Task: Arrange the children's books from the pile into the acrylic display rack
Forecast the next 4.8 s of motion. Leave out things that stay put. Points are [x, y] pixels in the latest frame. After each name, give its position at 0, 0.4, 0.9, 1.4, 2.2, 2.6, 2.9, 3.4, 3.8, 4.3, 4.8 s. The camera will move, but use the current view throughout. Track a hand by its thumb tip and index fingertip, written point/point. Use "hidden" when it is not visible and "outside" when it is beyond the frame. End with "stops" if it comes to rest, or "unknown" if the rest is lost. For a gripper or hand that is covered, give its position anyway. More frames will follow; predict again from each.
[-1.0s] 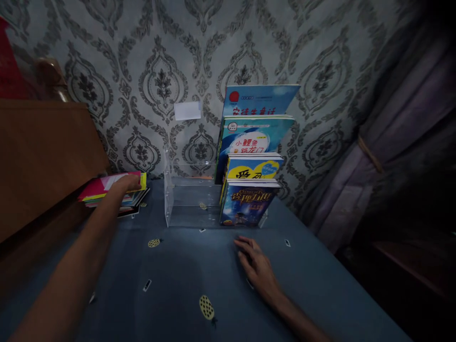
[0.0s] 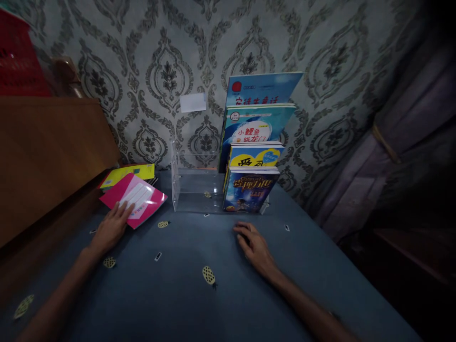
pink children's picture book: [135, 199] [150, 251] [216, 275] [224, 273] [224, 272] [223, 271] [224, 271] stops
left hand: [123, 221]/[134, 206] [124, 278]/[145, 259] [182, 295]/[207, 286] [185, 262]/[194, 247] [216, 237]/[221, 230] [193, 212]/[196, 210] [197, 214]/[200, 214] [205, 222]/[206, 220] [215, 236]/[218, 234] [215, 232]/[221, 227] [228, 235]/[235, 228]
right hand: [238, 235]/[230, 231] [237, 238]/[228, 234] [234, 241]/[224, 235] [233, 243]/[224, 238] [231, 244]/[224, 240] [193, 247]/[188, 243] [191, 248]/[185, 237] [224, 241]/[218, 228] [234, 238]/[226, 227] [236, 233]/[226, 220] [237, 233]/[230, 215]

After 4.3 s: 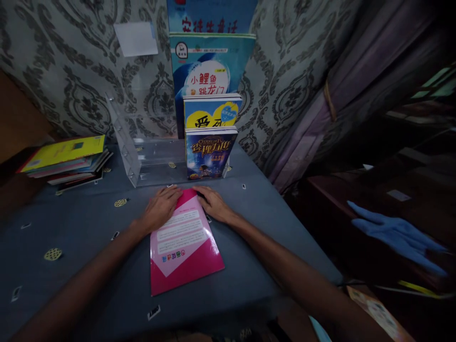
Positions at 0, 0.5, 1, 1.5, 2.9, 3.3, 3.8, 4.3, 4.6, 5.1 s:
left hand: [177, 201]/[185, 194] [190, 200]/[197, 193] [191, 203]/[199, 197] [192, 206]/[200, 200] [198, 223]/[207, 214] [199, 224]/[207, 214] [198, 225]/[206, 215] [198, 226]/[206, 215] [199, 227]/[208, 216] [202, 236]/[210, 223]
right hand: [198, 198]/[189, 187] [200, 198]/[192, 181] [200, 197]/[190, 186] [201, 197]/[190, 188] [202, 198]/[188, 190] [203, 200]/[190, 192] [208, 211]/[193, 203] stops

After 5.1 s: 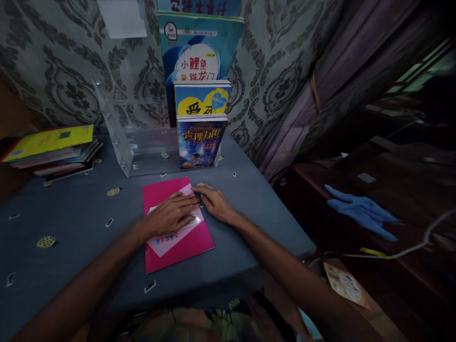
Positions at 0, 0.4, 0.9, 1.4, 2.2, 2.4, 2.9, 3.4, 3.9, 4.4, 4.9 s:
pink children's picture book: [174, 220] [172, 220] [173, 219] [173, 219] [174, 214] [174, 210] [174, 203] stops
left hand: [195, 218]/[203, 207] [198, 226]/[206, 215] [201, 239]/[210, 226] [206, 265]/[217, 247] [199, 247]/[215, 240] [196, 240]/[213, 234] [198, 237]/[211, 228] [155, 188]/[162, 181] [147, 185]/[157, 180] stops
right hand: [202, 197]/[187, 189] [202, 196]/[188, 190] [202, 196]/[187, 190] [202, 196]/[188, 191] [202, 196]/[188, 190] [202, 196]/[187, 189] [200, 196]/[189, 190] [197, 197]/[187, 192] [152, 202]/[145, 195] [142, 263]/[127, 249] [162, 207]/[158, 193]

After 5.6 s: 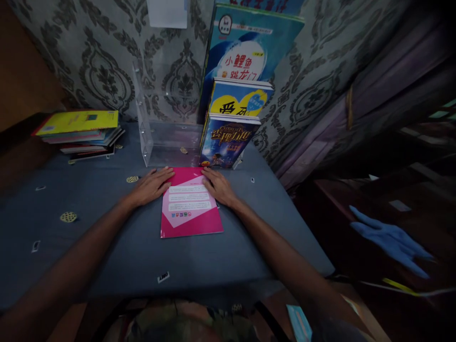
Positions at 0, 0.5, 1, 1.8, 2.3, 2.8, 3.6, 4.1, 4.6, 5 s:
pink children's picture book: [189, 199] [189, 199] [190, 196] [193, 229] [195, 237] [182, 191] [190, 197] stops
left hand: [171, 183]/[175, 174] [188, 215]/[194, 187] [208, 259]/[224, 223] [208, 311]/[231, 275] [206, 294]/[239, 267] [122, 209]/[124, 171] [190, 249]/[201, 220] [185, 219]/[190, 192] [179, 197]/[179, 178] [180, 199]/[177, 177]
right hand: [202, 179]/[199, 171] [203, 179]/[199, 171] [203, 179]/[199, 170] [205, 220]/[196, 205] [221, 215]/[207, 204] [231, 187]/[226, 188] [214, 193]/[212, 184] [202, 207]/[195, 193] [176, 203]/[171, 187] [205, 191]/[205, 176]

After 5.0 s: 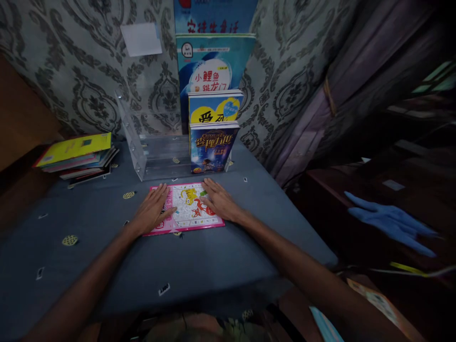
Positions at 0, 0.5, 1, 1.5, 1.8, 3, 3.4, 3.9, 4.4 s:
pink children's picture book: [183, 207] [184, 206] [182, 206] [188, 216] [192, 215] [193, 209] stops
left hand: [175, 209]/[171, 188] [188, 218]/[189, 195] [214, 261]/[223, 226] [185, 247]/[192, 221] [190, 229]/[195, 209] [179, 197]/[176, 182] [179, 196]/[175, 182] [179, 201]/[176, 185] [177, 224]/[178, 204]
right hand: [199, 198]/[199, 184] [204, 193]/[200, 184] [204, 197]/[201, 185] [221, 229]/[217, 213] [224, 246]/[217, 236] [183, 188]/[179, 180] [201, 185]/[196, 177] stops

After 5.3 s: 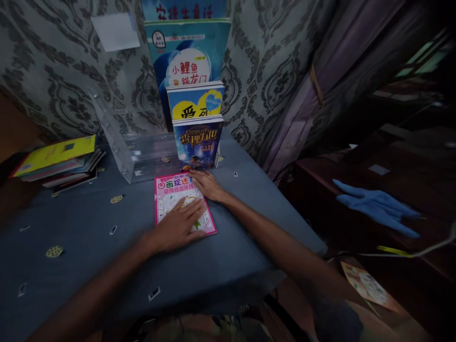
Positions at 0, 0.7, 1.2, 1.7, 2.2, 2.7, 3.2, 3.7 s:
pink children's picture book: [182, 204] [183, 207] [183, 206] [181, 206] [176, 201] [166, 207] [165, 203] [166, 203]
left hand: [205, 234]/[209, 207] [166, 197]/[160, 184] [156, 186]/[153, 182] [167, 196]/[159, 187] [159, 191]/[154, 180] [149, 186]/[147, 179] [148, 182]/[146, 175] [153, 186]/[148, 176]
right hand: [193, 179]/[185, 174] [193, 200]/[188, 189] [190, 204]/[187, 192] [191, 204]/[187, 191] [185, 174]/[185, 174] [176, 188]/[176, 181] [178, 195]/[178, 189] [178, 192]/[177, 188]

